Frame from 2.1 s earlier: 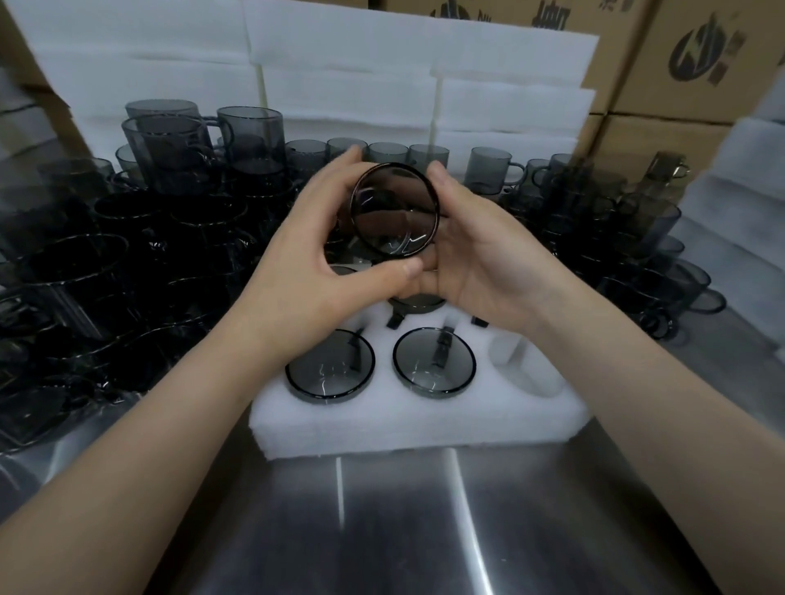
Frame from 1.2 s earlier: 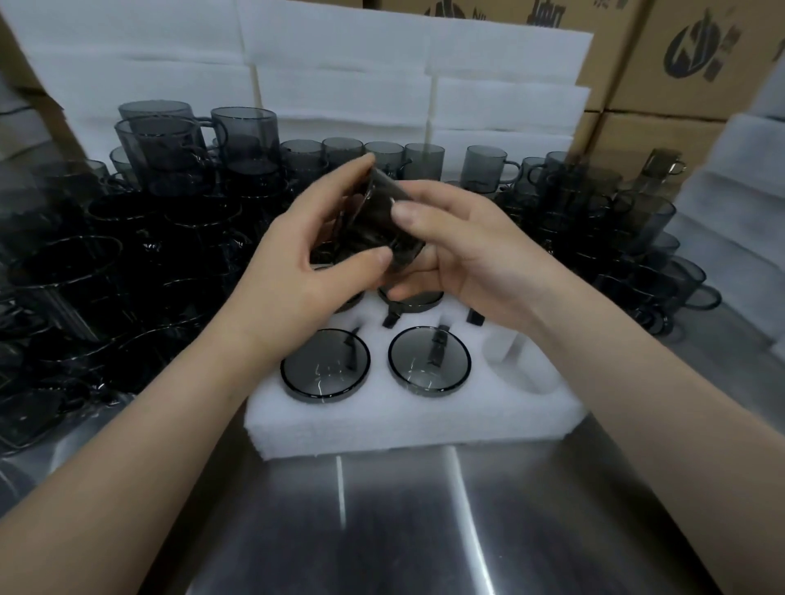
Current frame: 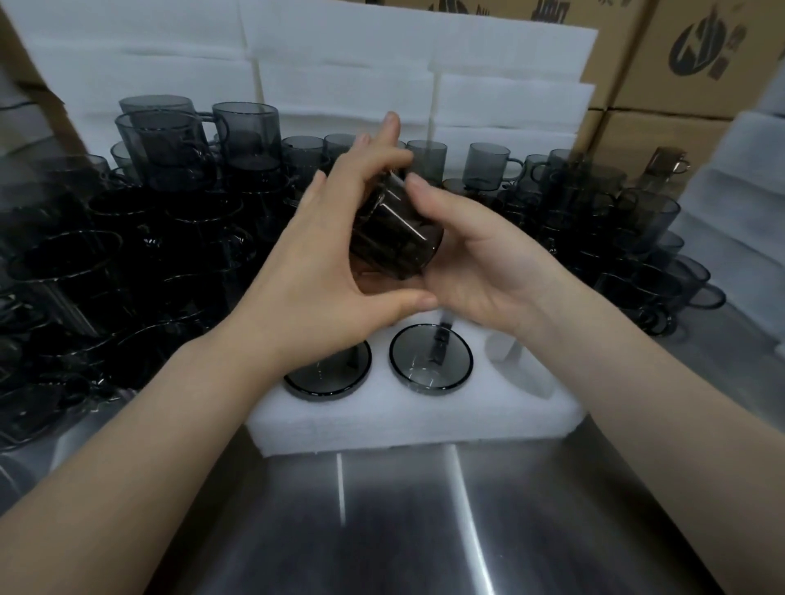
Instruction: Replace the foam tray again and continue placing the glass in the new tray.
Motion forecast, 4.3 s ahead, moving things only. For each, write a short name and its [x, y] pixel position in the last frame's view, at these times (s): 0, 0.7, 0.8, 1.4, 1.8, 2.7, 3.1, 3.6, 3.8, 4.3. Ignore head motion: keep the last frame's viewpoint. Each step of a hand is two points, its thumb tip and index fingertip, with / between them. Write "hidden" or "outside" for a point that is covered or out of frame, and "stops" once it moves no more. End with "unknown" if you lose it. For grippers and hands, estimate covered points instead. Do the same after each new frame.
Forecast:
smoky glass mug: [396, 229] [409, 235] [422, 251] [387, 231] [350, 208] [354, 211] [360, 219] [351, 207] [352, 208] [360, 221]
left hand: [442, 296]/[424, 148] [417, 294]/[424, 154] [418, 299]/[441, 155] [364, 278]/[390, 146] [393, 241]/[360, 156] [334, 177]/[351, 174] [352, 190]/[357, 176] [386, 235]/[359, 165] [372, 202]/[362, 164] [348, 191]/[360, 176]
right hand: [395, 183]/[349, 190] [409, 186]/[401, 183] [406, 193]/[397, 179] [382, 186]/[405, 225] [391, 198]/[404, 237] [405, 191]/[386, 211] [405, 186]/[395, 226] [394, 202]/[402, 233] [408, 185]/[412, 228] [406, 188]/[399, 226]

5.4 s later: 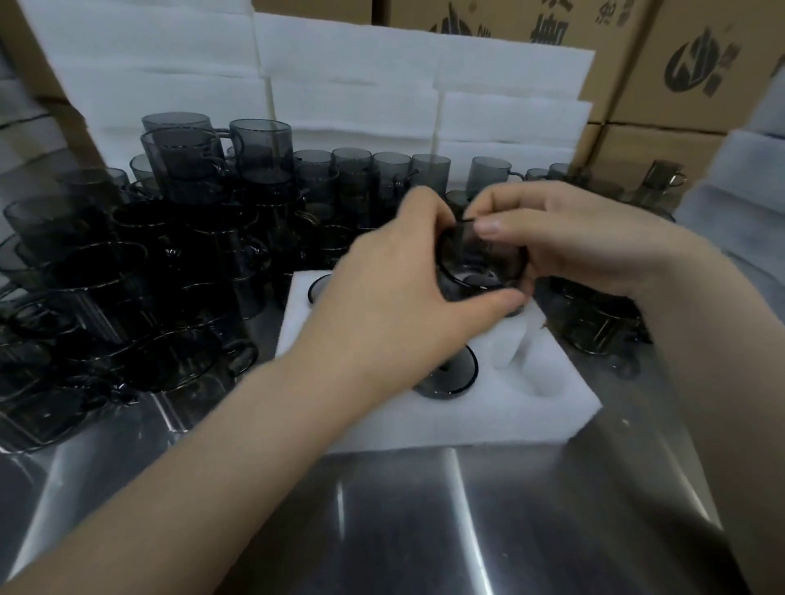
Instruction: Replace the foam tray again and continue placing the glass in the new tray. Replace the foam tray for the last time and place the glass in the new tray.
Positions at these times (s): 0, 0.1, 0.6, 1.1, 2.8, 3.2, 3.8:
smoky glass mug: [481, 261] [525, 299] [564, 328] [561, 329] [528, 362] hidden hidden
white foam tray filled with mugs: [472, 393] [472, 393] [472, 393] [472, 393] [427, 349] hidden hidden
left hand: [528, 297]/[462, 236] [576, 333]/[518, 260] [622, 355]/[559, 301] [608, 352]/[563, 291] [374, 304]/[314, 286] unknown
right hand: [473, 230]/[464, 241] [505, 273]/[480, 275] [524, 212]/[514, 235] [510, 227]/[502, 246] [480, 287]/[491, 299] unknown

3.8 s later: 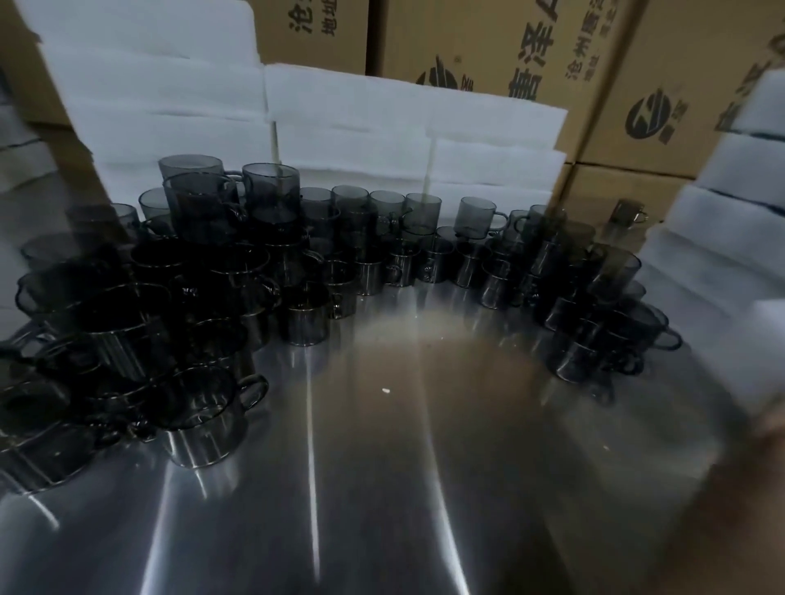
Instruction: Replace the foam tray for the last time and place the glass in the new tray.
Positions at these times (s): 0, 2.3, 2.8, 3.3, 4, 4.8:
white six-slot foam tray: [497, 120] hidden hidden hidden [454, 424] [448, 425]
smoky glass mug: hidden hidden hidden hidden [548, 258] [399, 266]

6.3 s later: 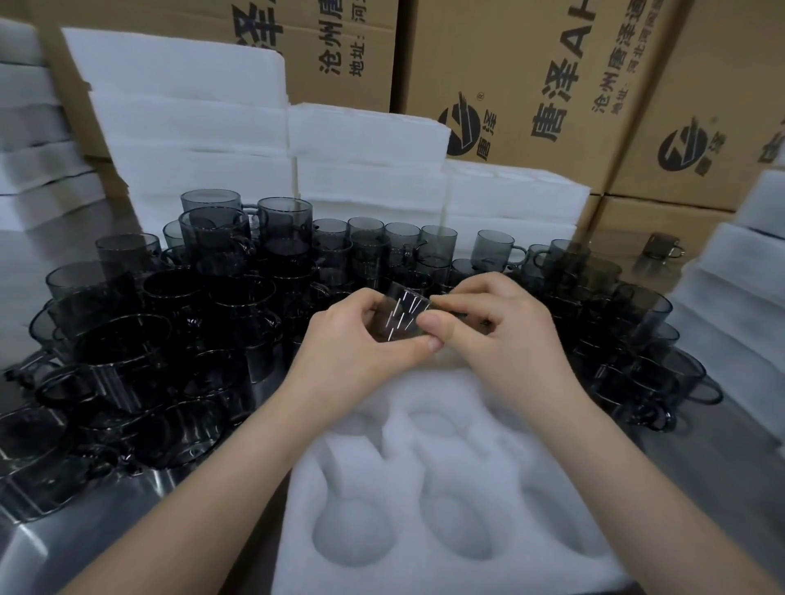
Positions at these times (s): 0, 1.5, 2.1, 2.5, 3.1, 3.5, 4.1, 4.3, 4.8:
smoky glass mug: [400, 314] [400, 318] [404, 330] [408, 333] [413, 332] [431, 334] [425, 333] [429, 337] [444, 328]
left hand: [444, 343]/[405, 327] [425, 362]/[422, 283] [423, 373]/[420, 300] [433, 373]/[428, 298] [432, 371]/[437, 288] [438, 378]/[445, 287] [440, 368]/[451, 298] [432, 372]/[446, 287] [459, 387]/[448, 258]
right hand: [418, 312]/[421, 302] [436, 317]/[439, 348] [450, 310]/[453, 352] [439, 305]/[469, 365] [431, 343]/[435, 303] [460, 283]/[469, 309] [429, 327]/[445, 313] [441, 287]/[458, 312] [410, 341]/[407, 286]

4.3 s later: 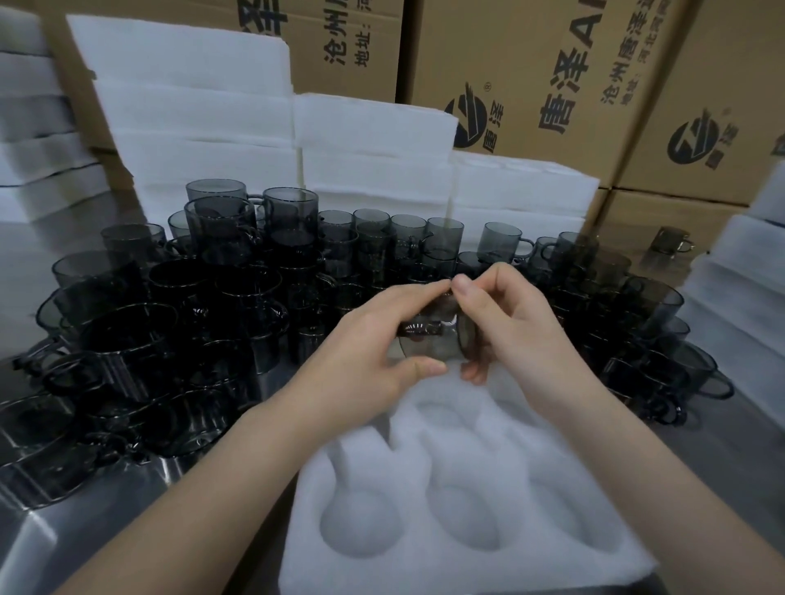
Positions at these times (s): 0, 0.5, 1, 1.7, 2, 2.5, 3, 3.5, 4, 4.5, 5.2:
smoky glass mug: [437, 328] [452, 318] [447, 323] [446, 315] [443, 322] [458, 336] [440, 319] [449, 331] [426, 316] [431, 314] [407, 301]
left hand: [439, 363]/[454, 277] [467, 378]/[457, 248] [462, 362]/[450, 259] [444, 347]/[459, 242] [474, 359]/[453, 248] [458, 370]/[472, 304] [460, 361]/[444, 247] [441, 362]/[470, 285] [413, 358]/[431, 247] [481, 360]/[444, 253] [438, 303]/[424, 250]
right hand: [450, 277]/[466, 302] [418, 331]/[414, 275] [458, 277]/[419, 276] [469, 259]/[404, 279] [462, 273]/[416, 298] [445, 280]/[410, 290] [449, 285]/[449, 302] [450, 291]/[453, 297] [447, 294]/[424, 274] [456, 276]/[420, 267] [454, 281]/[445, 277]

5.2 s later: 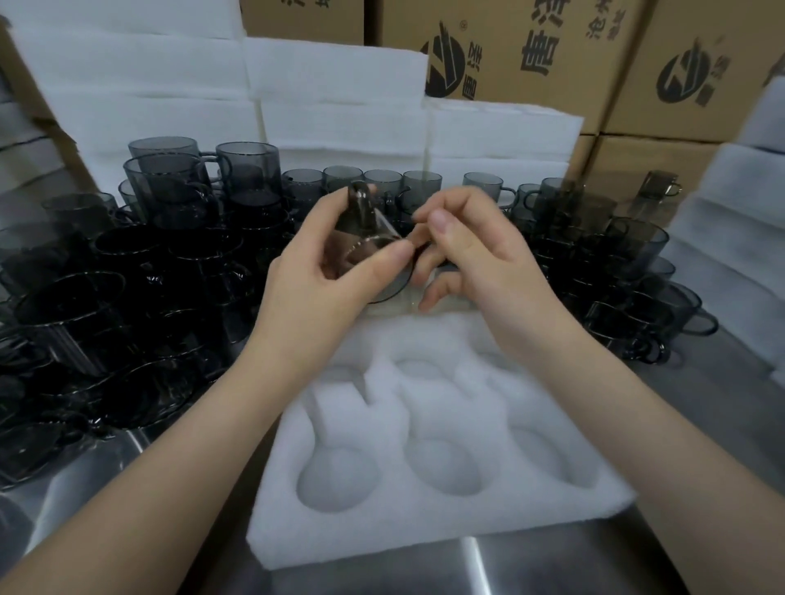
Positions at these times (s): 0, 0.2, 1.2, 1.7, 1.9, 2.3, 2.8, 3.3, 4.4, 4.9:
smoky glass mug: [372, 249] [385, 259] [391, 251] [398, 256] [394, 260] [338, 330] [337, 352] [356, 364] [343, 368] [343, 368]
smoky glass mug: hidden hidden hidden hidden hidden hidden hidden hidden [473, 265] [381, 277]
left hand: [405, 248]/[387, 192] [368, 198]/[400, 214] [346, 210]/[394, 220] [385, 238]/[386, 200] [388, 266]/[389, 210] [348, 366]/[402, 274] [347, 391]/[403, 334] [390, 365]/[413, 302] [372, 297]/[395, 276] [427, 310]/[394, 263]
right hand: [422, 224]/[413, 222] [370, 311]/[382, 226] [390, 283]/[374, 226] [416, 234]/[405, 230] [441, 207]/[398, 231] [428, 217]/[405, 224] [419, 230]/[397, 235] [416, 236]/[392, 245] [484, 262]/[469, 260] [396, 295]/[394, 261]

